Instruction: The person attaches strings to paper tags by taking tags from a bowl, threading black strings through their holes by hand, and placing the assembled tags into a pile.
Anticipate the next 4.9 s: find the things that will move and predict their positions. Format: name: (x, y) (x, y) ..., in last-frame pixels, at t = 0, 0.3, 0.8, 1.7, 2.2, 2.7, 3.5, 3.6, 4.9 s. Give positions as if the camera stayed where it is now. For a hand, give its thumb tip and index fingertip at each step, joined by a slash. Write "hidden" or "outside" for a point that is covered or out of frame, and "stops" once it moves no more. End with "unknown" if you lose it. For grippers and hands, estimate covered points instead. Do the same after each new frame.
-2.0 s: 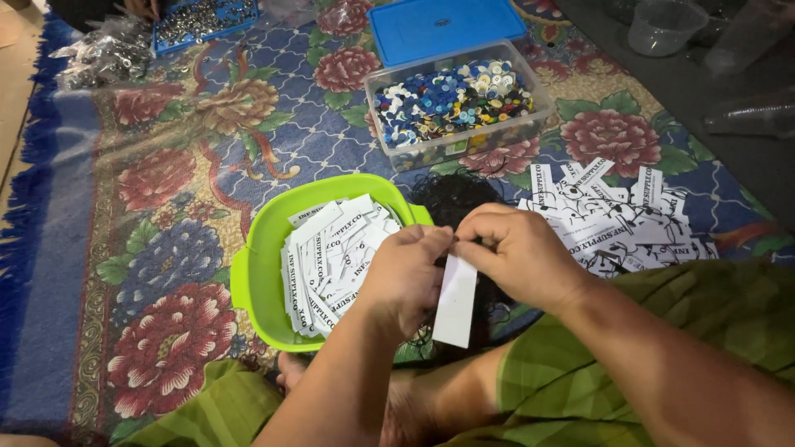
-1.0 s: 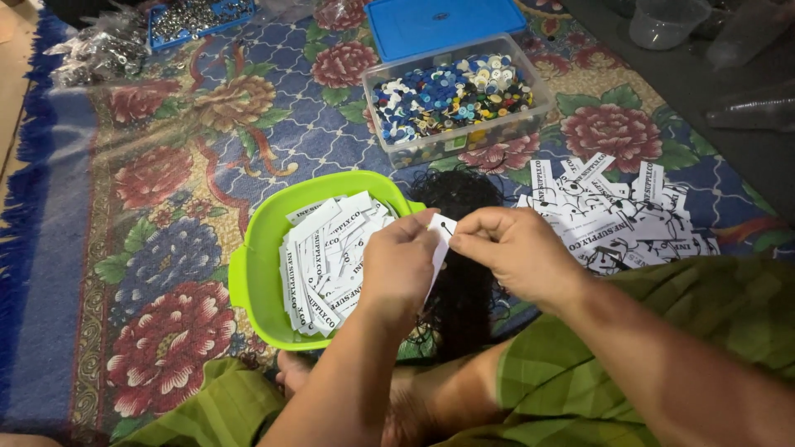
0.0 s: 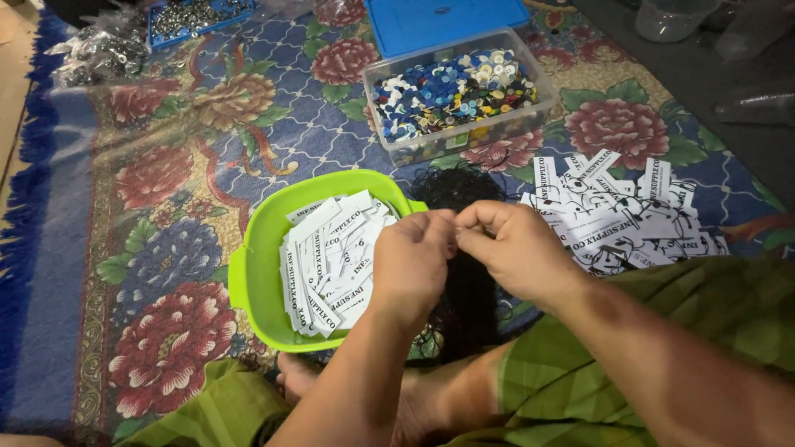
white printed paper tag: (442, 262) (440, 266) (443, 260) (446, 238) (440, 255) (448, 255) (435, 237) (440, 233) (497, 195)
left hand: (445, 214)/(453, 223) (430, 204)/(445, 212) (430, 205)/(444, 214) (433, 200)/(445, 203) (437, 200)/(427, 190) (431, 198)/(442, 199) (452, 237)/(453, 227) (444, 237)/(449, 229) (381, 306)/(345, 272)
right hand: (454, 239)/(452, 241) (462, 228)/(456, 230) (453, 231)/(442, 230) (459, 225)/(449, 226) (464, 223)/(451, 220) (455, 229)/(448, 225) (464, 229)/(463, 227) (457, 236)/(454, 231) (493, 233)/(491, 218)

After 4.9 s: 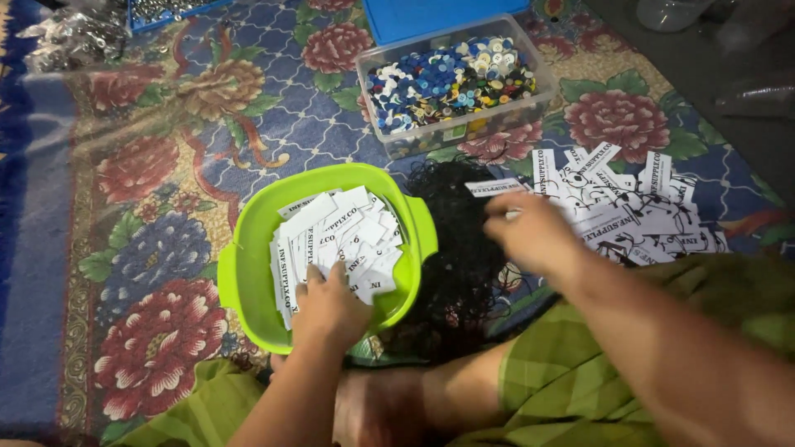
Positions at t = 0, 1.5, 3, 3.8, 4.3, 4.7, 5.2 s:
white printed paper tag: hidden (310, 240) hidden (443, 205) (454, 209) (444, 221) (425, 264)
thin black string: hidden hidden (522, 160) (451, 200) (459, 203) (454, 204) (450, 213)
left hand: (377, 303)/(341, 268) (324, 292)/(315, 247) (427, 246)/(427, 251) (443, 214)/(445, 220) (443, 228)/(451, 207) (440, 209)/(456, 209) (443, 212)/(445, 215)
right hand: (490, 229)/(489, 213) (458, 215)/(440, 211) (568, 148)/(546, 149) (460, 212)/(453, 207) (467, 217)/(463, 215) (461, 216)/(458, 217) (457, 228)/(453, 231)

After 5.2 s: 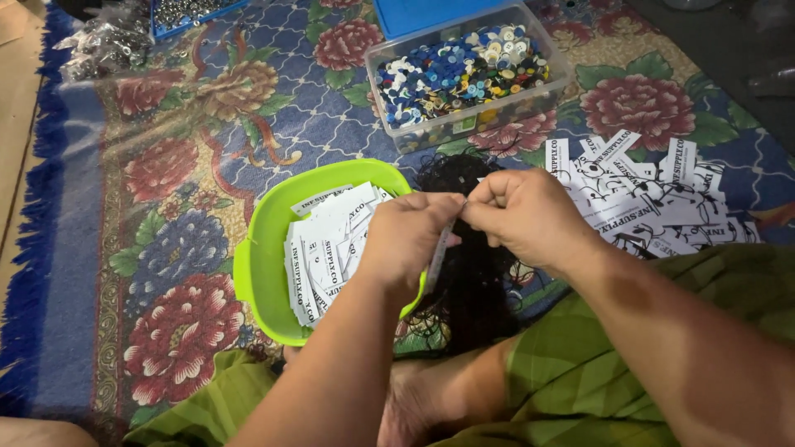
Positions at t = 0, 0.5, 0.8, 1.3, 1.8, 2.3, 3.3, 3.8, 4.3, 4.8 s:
white printed paper tag: (439, 255) (486, 266) (471, 250) (439, 235) (441, 237) (443, 238) (448, 240) (443, 226) (442, 231) (441, 236)
left hand: (456, 202)/(459, 205) (440, 187)/(449, 200) (460, 216)/(457, 210) (430, 204)/(436, 196) (427, 191)/(440, 205) (454, 181)/(459, 214) (452, 185)/(452, 208) (427, 179)/(441, 195) (461, 187)/(465, 197) (420, 185)/(438, 193)
right hand: (471, 218)/(467, 221) (463, 213)/(457, 214) (473, 196)/(467, 200) (461, 226)/(457, 221) (459, 220)/(455, 228) (456, 213)/(458, 211) (466, 194)/(462, 193) (463, 208)/(453, 208) (459, 205)/(460, 200) (465, 207)/(463, 207)

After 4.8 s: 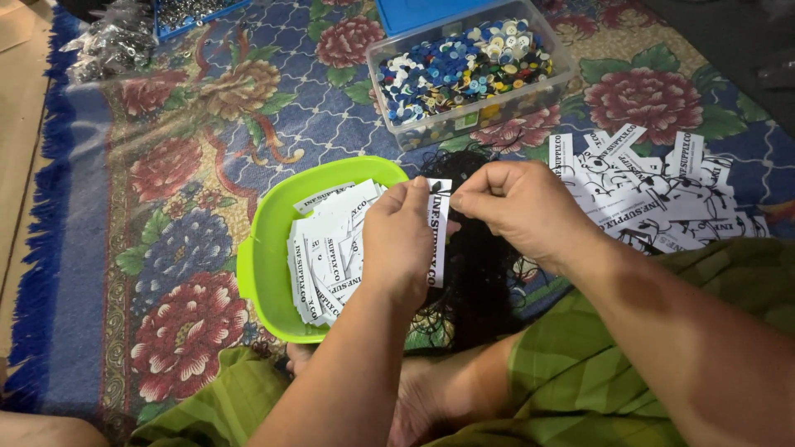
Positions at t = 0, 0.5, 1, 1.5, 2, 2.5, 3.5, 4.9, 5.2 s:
white printed paper tag: (437, 233) (444, 230) (450, 227) (458, 191) (493, 176) (532, 159) stops
thin black string: (445, 191) (451, 192) (458, 193) (493, 164) hidden hidden hidden hidden hidden
thin black string: hidden hidden hidden hidden hidden hidden (476, 166) (458, 141) (459, 173)
left hand: (414, 183)/(433, 190) (450, 179)/(470, 199) (447, 186)/(452, 202) (385, 227)/(376, 227) (376, 312)/(370, 295) (363, 290)/(357, 276) (434, 229)/(437, 230) (458, 109)/(468, 112) (452, 181)/(461, 189)
right hand: (459, 204)/(458, 204) (453, 206)/(458, 199) (454, 205)/(459, 196) (490, 180)/(493, 178) (569, 151)/(593, 150) (506, 240)/(493, 235) (490, 168)/(478, 151) (467, 207)/(456, 185) (482, 177)/(458, 174)

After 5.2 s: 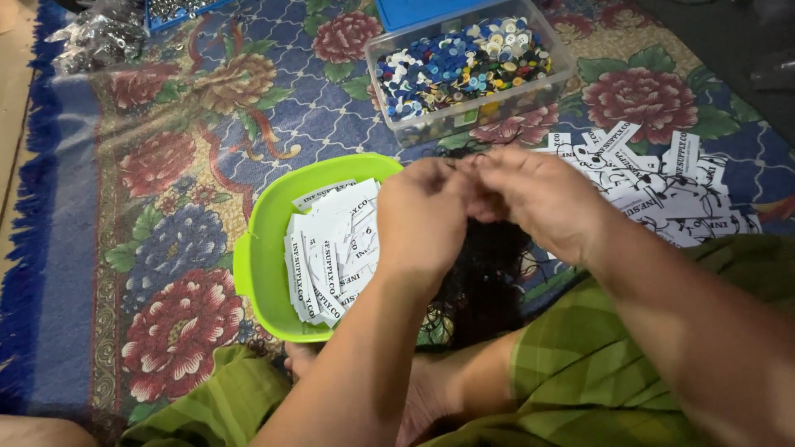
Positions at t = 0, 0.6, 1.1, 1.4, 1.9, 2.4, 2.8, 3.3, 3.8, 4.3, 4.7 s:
white printed paper tag: hidden hidden hidden hidden hidden hidden hidden (334, 235) (454, 268) (438, 260) (453, 233)
thin black string: (466, 168) (456, 186) (449, 200) (458, 202) (458, 205) (457, 205) (457, 203) (458, 204) (449, 215) (449, 212) (455, 212)
left hand: (460, 176)/(468, 184) (395, 170)/(395, 147) (441, 202)/(446, 200) (412, 223)/(400, 213) (353, 282)/(346, 256) (354, 269)/(345, 243) (342, 277)/(342, 256) (361, 273)/(362, 253) (427, 253)/(432, 236) (434, 226)/(442, 227) (444, 210)/(447, 216)
right hand: (488, 172)/(464, 169) (497, 187)/(488, 165) (460, 216)/(446, 194) (467, 205)/(461, 204) (470, 206)/(465, 208) (469, 203)/(463, 208) (469, 204)/(463, 207) (466, 205)/(460, 208) (464, 210)/(461, 211) (459, 212)/(456, 217) (462, 211)/(467, 217)

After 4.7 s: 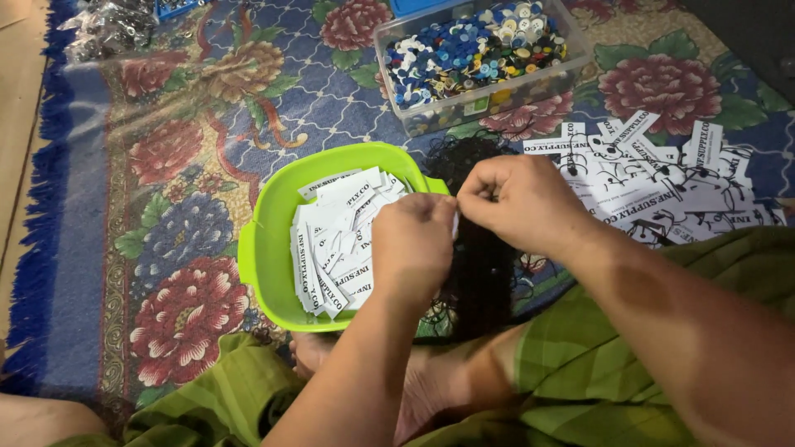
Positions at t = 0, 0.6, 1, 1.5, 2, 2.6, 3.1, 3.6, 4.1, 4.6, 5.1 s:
white printed paper tag: (455, 226) (452, 247) (450, 254) (470, 243) (431, 240) (430, 249) (430, 240) (427, 242) (431, 227) (434, 212) (435, 226)
thin black string: (457, 204) (449, 202) (448, 202) (448, 194) (453, 213) (444, 200) (437, 200) (437, 196) (439, 194) (442, 193) (441, 187)
left hand: (446, 202)/(449, 209) (438, 204)/(450, 201) (437, 205)/(442, 212) (439, 195)/(446, 195) (417, 215)/(426, 207) (427, 195)/(429, 198) (414, 188)/(416, 181) (430, 195)/(422, 185) (432, 184)/(437, 185) (424, 181)/(426, 183) (423, 175)/(443, 180)
right hand: (465, 203)/(470, 209) (466, 208)/(464, 209) (462, 208)/(456, 208) (455, 205)/(450, 207) (491, 166)/(498, 170) (448, 209)/(445, 211) (452, 211)/(443, 213) (446, 205)/(445, 206) (443, 202)/(432, 197) (449, 202)/(444, 197) (447, 194)/(448, 193)

